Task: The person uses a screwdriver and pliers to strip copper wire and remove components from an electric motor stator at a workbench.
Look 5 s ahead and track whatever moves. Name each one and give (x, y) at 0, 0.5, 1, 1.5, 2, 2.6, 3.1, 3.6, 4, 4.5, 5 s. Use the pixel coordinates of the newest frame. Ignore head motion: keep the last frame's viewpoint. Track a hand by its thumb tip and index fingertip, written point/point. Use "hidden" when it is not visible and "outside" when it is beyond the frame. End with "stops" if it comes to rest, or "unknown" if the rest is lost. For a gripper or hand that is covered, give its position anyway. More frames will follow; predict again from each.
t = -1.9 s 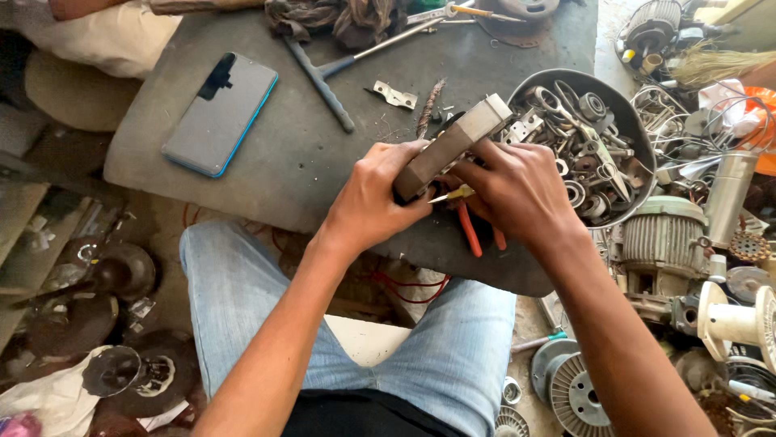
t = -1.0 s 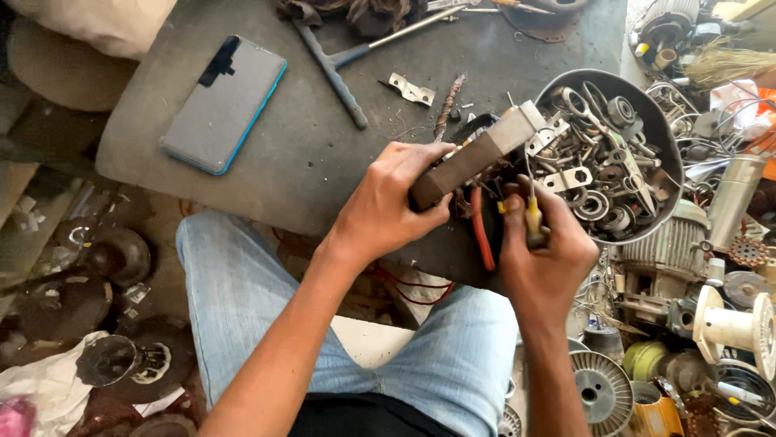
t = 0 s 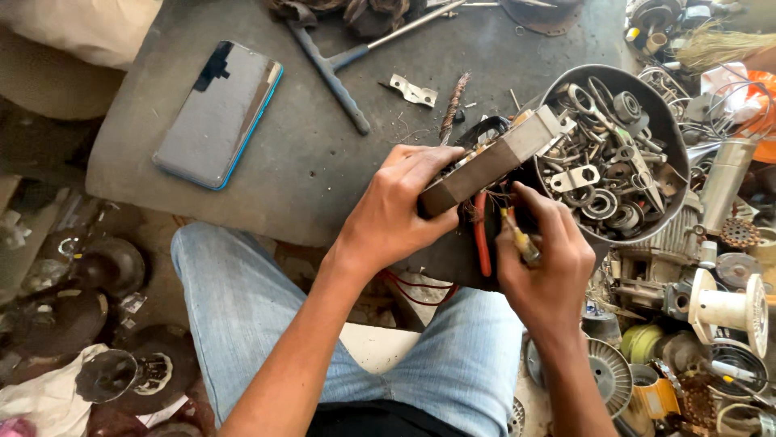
small yellow screwdriver: (519, 238) (527, 190) (526, 190) (508, 178) (525, 189) (532, 189) (498, 239) (493, 235) (498, 235) (499, 222) (516, 222)
left hand: (450, 208)/(462, 146) (452, 202)/(458, 147) (465, 207)/(472, 141) (462, 207)/(468, 165) (455, 212)/(469, 159) (458, 210)/(462, 151) (460, 208)/(462, 151) (456, 210)/(465, 173) (455, 213)/(464, 176) (454, 209)/(461, 179) (452, 207)/(460, 161)
right hand: (508, 221)/(522, 182) (497, 183)/(482, 199) (483, 182)/(464, 194) (479, 169)/(471, 187) (493, 181)/(493, 183) (506, 167)/(532, 171) (489, 236)/(499, 219) (481, 230)/(489, 211) (486, 228)/(492, 210) (491, 220)/(499, 200) (504, 208)/(522, 183)

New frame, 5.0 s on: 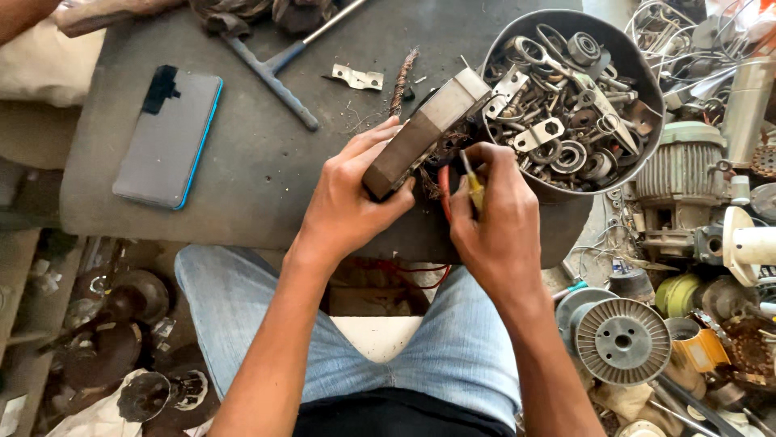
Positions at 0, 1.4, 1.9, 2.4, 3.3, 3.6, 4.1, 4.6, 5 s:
small yellow screwdriver: (474, 187) (432, 167) (447, 171) (457, 173) (475, 178) (453, 189) (450, 163) (461, 136) (469, 141)
left hand: (408, 184)/(405, 134) (403, 180)/(406, 128) (403, 179)/(406, 125) (403, 184)/(404, 125) (404, 180)/(401, 128) (407, 178)/(403, 126) (406, 183)/(405, 127) (398, 187)/(400, 126) (406, 182)/(392, 122)
right hand: (460, 174)/(471, 144) (442, 174)/(441, 163) (433, 168)/(440, 157) (442, 163)/(441, 134) (468, 174)/(455, 148) (451, 186)/(439, 166) (436, 163)/(443, 156) (436, 151)/(431, 144) (447, 140)/(456, 135)

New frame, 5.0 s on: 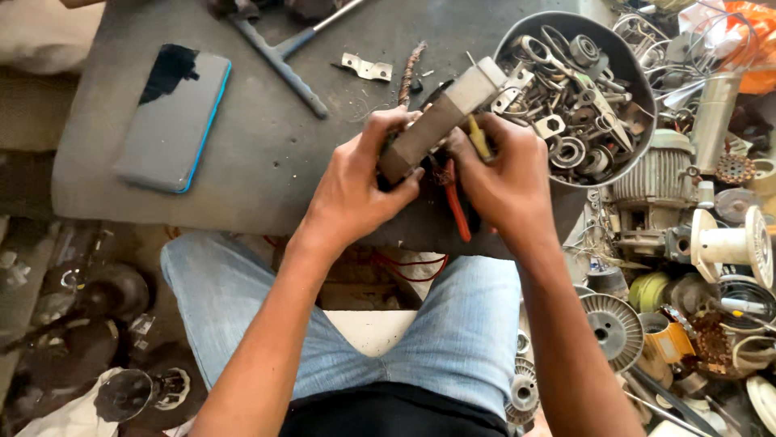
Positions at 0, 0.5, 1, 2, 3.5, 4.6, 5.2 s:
metal motor stator: (441, 120) (441, 130) (437, 127) (439, 135) (445, 136) stops
small yellow screwdriver: (478, 137) (472, 147) (461, 162) (464, 204) (462, 199) (450, 207) (487, 214)
left hand: (415, 175)/(405, 115) (420, 182)/(425, 134) (416, 177)/(421, 124) (426, 177)/(422, 133) (420, 180)/(419, 139) (419, 185)/(426, 142) (423, 184)/(426, 136)
right hand: (457, 136)/(464, 131) (459, 134)/(470, 125) (439, 158)/(449, 141) (453, 198)/(453, 177) (445, 182)/(446, 168) (441, 203)/(449, 185) (466, 206)/(496, 182)

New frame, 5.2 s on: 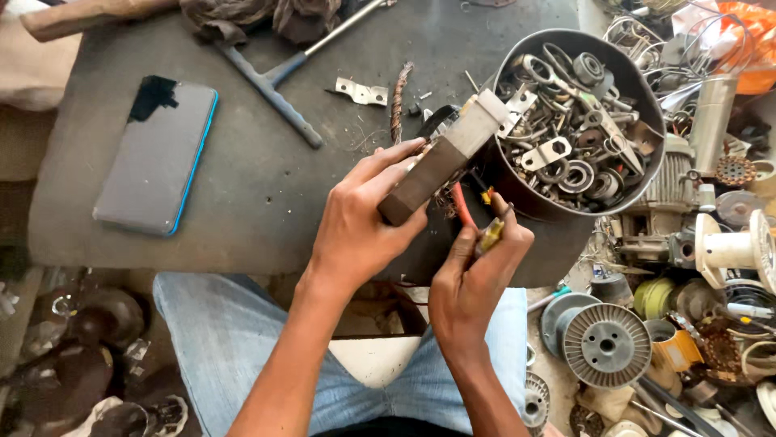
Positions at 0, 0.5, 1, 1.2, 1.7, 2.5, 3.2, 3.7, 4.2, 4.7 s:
metal motor stator: (443, 158) (439, 152) (435, 143) (439, 141) (432, 135) (432, 141) (436, 149) (433, 144) (442, 146) (442, 146)
small yellow screwdriver: (492, 233) (469, 225) (446, 192) (438, 181) (439, 182) (441, 182) (509, 236) (515, 302) (498, 287) (474, 284)
red-handled pliers: (472, 197) (472, 197) hidden hidden hidden hidden (486, 218) (499, 262) (488, 244) (475, 239)
left hand: (422, 206)/(422, 154) (424, 201)/(420, 153) (421, 200)/(419, 151) (422, 199)/(420, 149) (420, 194)/(414, 138) (416, 197)/(413, 139) (431, 196)/(411, 142) (428, 192)/(402, 152) (444, 212)/(408, 148) (445, 212)/(407, 140)
right hand: (470, 225)/(501, 199) (457, 213)/(476, 171) (456, 189)/(445, 171) (453, 193)/(445, 175) (440, 173)/(445, 162) (447, 184)/(459, 162) (470, 241)/(519, 213) (493, 308)/(504, 285) (514, 295)/(498, 244) (501, 301)/(500, 261)

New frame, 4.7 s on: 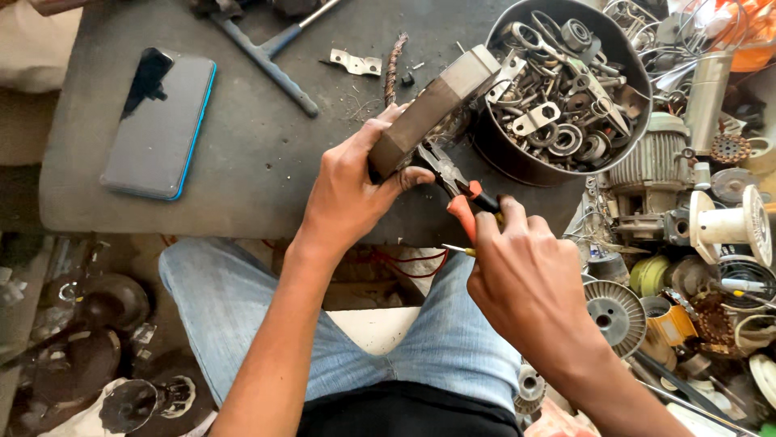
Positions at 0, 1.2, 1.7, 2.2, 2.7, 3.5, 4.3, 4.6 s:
metal motor stator: (433, 112) (436, 111) (435, 112) (438, 113) (441, 122) (431, 119) (414, 125) (412, 124)
small yellow screwdriver: (464, 250) (465, 252) (465, 247) (455, 248) (502, 214) (539, 267) (510, 225) (529, 6)
red-handled pliers: (464, 200) (458, 200) (459, 197) (452, 193) (459, 191) (490, 214) (453, 188) (454, 194)
left hand: (436, 176)/(400, 106) (440, 175)/(401, 110) (439, 173)/(402, 110) (443, 174)/(404, 116) (446, 176)/(408, 124) (421, 161)/(406, 134) (396, 125)/(418, 92) (404, 128)/(425, 88)
right hand: (490, 265)/(490, 227) (489, 259)/(474, 203) (489, 260)/(474, 204) (482, 244)/(490, 232) (495, 242)/(486, 232) (520, 274)/(513, 235) (492, 175)/(506, 175) outside

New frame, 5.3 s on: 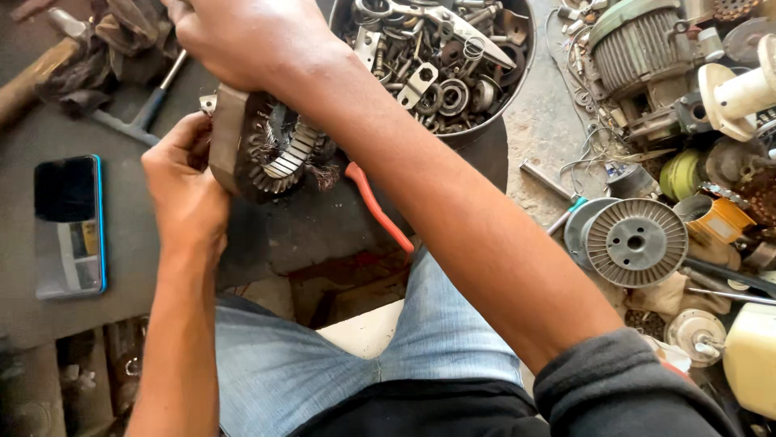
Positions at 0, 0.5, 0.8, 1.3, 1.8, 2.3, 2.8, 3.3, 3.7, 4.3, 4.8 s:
metal motor stator: (264, 140) (249, 164) (251, 156) (270, 164) (267, 167) (280, 138) stops
small yellow screwdriver: (179, 21) (139, 29) (136, 28) (174, 30) (223, 21) (325, 191) (340, 183) (348, 188) (352, 200) stops
left hand: (243, 135)/(233, 111) (217, 86)/(234, 71) (209, 103)/(242, 105) (217, 82)/(245, 73) (292, 192)/(254, 140) (287, 192)/(259, 145) (281, 190)/(249, 146) stops

